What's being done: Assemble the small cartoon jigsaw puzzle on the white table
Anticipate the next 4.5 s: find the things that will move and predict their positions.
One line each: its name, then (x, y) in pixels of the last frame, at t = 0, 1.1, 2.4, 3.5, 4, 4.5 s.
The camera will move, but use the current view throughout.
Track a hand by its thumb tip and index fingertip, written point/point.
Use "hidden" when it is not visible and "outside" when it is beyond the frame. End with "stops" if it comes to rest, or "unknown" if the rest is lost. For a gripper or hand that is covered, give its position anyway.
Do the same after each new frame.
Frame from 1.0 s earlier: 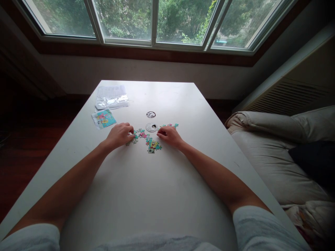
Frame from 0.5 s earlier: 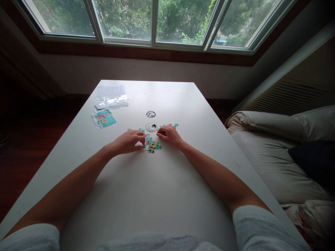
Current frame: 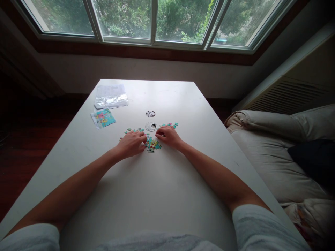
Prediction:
left hand: (145, 145)/(144, 144) (145, 147)/(144, 146) (143, 145)/(144, 144) (146, 143)/(149, 145) (149, 146)/(147, 149) (137, 131)/(140, 129)
right hand: (156, 135)/(158, 137) (152, 144)/(153, 141) stops

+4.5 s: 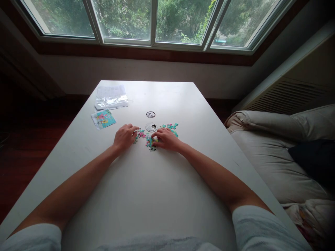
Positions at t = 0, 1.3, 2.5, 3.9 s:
small puzzle edge piece: hidden (135, 133) (146, 142) (147, 146)
left hand: (137, 132)/(140, 129) (137, 132)/(138, 132) (146, 145)/(150, 144) (148, 147)/(149, 148)

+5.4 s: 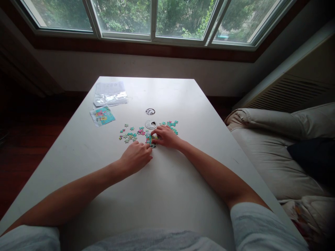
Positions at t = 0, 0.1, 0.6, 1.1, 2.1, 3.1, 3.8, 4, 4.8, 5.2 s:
pink puzzle piece: (140, 132) (140, 132) (140, 132) (139, 131) (143, 134) (140, 141) stops
left hand: (151, 157)/(149, 155) (151, 157)/(149, 155) (145, 136)/(144, 136) (140, 132)/(140, 132) (144, 134)/(144, 132) (139, 135)/(140, 134) (139, 136)/(140, 135) (139, 136)/(141, 135) (143, 133)/(146, 131) (145, 134)/(143, 134)
right hand: (152, 141)/(152, 137) (152, 141)/(152, 136) (152, 141)/(152, 137) (152, 141)/(152, 137) (152, 141)/(152, 137) (152, 141)/(152, 137) (157, 133)/(157, 134) stops

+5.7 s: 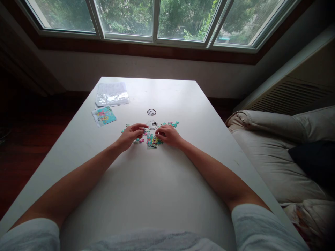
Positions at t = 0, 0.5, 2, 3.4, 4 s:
pink and teal puzzle piece: (145, 130) (146, 134) (147, 138) hidden hidden
left hand: (146, 132)/(148, 128) (147, 133)/(145, 133) (146, 138)/(147, 139) (148, 140)/(149, 141) (150, 144)/(153, 144)
right hand: (156, 135)/(156, 136) (156, 135)/(156, 136) (154, 139)/(155, 137) (166, 126)/(165, 121) (162, 133)/(161, 123)

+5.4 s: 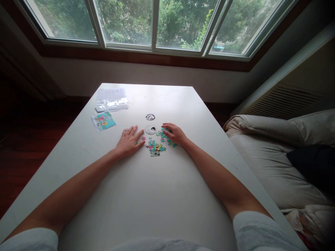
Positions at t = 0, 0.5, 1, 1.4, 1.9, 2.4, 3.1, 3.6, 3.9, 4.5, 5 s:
partly assembled cartoon puzzle: (155, 149) (155, 149) (155, 149) (155, 149) (158, 153) (155, 157) stops
teal puzzle piece: hidden hidden hidden hidden hidden hidden (136, 134) (139, 135) (143, 132) (149, 136) (150, 138)
left hand: (144, 141)/(144, 131) (144, 138)/(143, 127) (144, 139)/(147, 137) (146, 142)/(149, 142) (150, 153)/(154, 153) (143, 140)/(145, 140) (138, 135)/(139, 133) (139, 137)/(141, 136) (142, 135)/(145, 132) (150, 139)/(146, 135) (150, 139)/(147, 137)
right hand: (164, 131)/(161, 127) (161, 135)/(158, 132) (158, 139)/(156, 136) (158, 138)/(156, 138) (159, 139)/(157, 137) (163, 134)/(161, 132) (161, 135)/(159, 134) (160, 136)/(158, 135) (158, 136)/(157, 136) (152, 139)/(152, 138) (153, 139)/(149, 134)

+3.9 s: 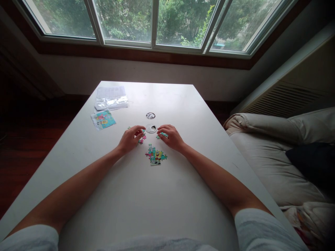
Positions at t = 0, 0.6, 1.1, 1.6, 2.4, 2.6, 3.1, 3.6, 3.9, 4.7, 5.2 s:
teal puzzle piece: (143, 131) (149, 135) (151, 137) (152, 140) (152, 145) (152, 145) (153, 144) (159, 138) (159, 138) (159, 138) hidden
teal patterned puzzle piece: hidden hidden hidden hidden hidden hidden hidden hidden (171, 127) (161, 136) (156, 138)
left hand: (143, 134)/(146, 130) (150, 138)/(147, 134) (151, 138)/(148, 136) (147, 139)/(146, 140) (151, 149)/(146, 145) (151, 149)/(146, 145) (151, 149)/(146, 145) (151, 146)/(148, 144) (152, 154)/(156, 149) (148, 143)/(152, 141) (147, 140)/(150, 141)
right hand: (159, 134)/(157, 135) (153, 138)/(153, 137) (153, 138)/(150, 133) (154, 140)/(155, 140) (154, 144)/(155, 144) (154, 144)/(155, 144) (153, 145)/(155, 144) (165, 129)/(165, 131) (172, 128)/(171, 128) (161, 139)/(161, 137) (158, 137)/(154, 138)

